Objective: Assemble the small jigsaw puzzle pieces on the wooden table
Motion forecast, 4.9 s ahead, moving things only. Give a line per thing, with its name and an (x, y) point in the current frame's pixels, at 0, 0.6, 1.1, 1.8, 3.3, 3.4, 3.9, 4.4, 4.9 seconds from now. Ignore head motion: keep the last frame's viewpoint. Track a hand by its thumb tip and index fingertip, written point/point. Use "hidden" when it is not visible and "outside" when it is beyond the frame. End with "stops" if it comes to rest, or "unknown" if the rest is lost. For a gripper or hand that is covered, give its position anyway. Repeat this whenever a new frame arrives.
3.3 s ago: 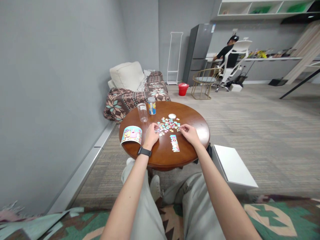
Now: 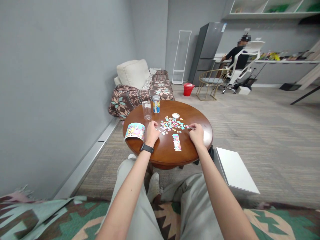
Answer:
left hand: (155, 131)/(157, 127) (159, 131)/(159, 127) (163, 132)/(161, 128) (162, 132)/(162, 129) (159, 131)/(161, 128) (159, 131)/(161, 128) (157, 133)/(160, 128) (157, 131)/(160, 128) (161, 131)/(165, 129)
right hand: (192, 132)/(188, 127) (193, 131)/(190, 129) (187, 132)/(184, 129) (189, 131)/(185, 128) (188, 132)/(183, 129) (188, 132)/(184, 129) (188, 132)/(184, 129) (187, 134)/(184, 133) (185, 136)/(181, 132)

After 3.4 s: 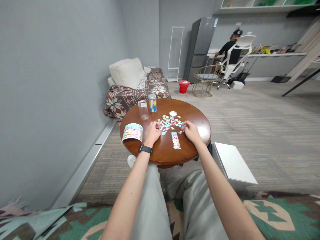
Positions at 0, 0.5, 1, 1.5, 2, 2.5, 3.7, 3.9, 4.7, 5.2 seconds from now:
right hand: (186, 129)/(182, 126) (186, 129)/(182, 127) (185, 132)/(183, 131) (183, 134)/(179, 130) (184, 135)/(183, 135) stops

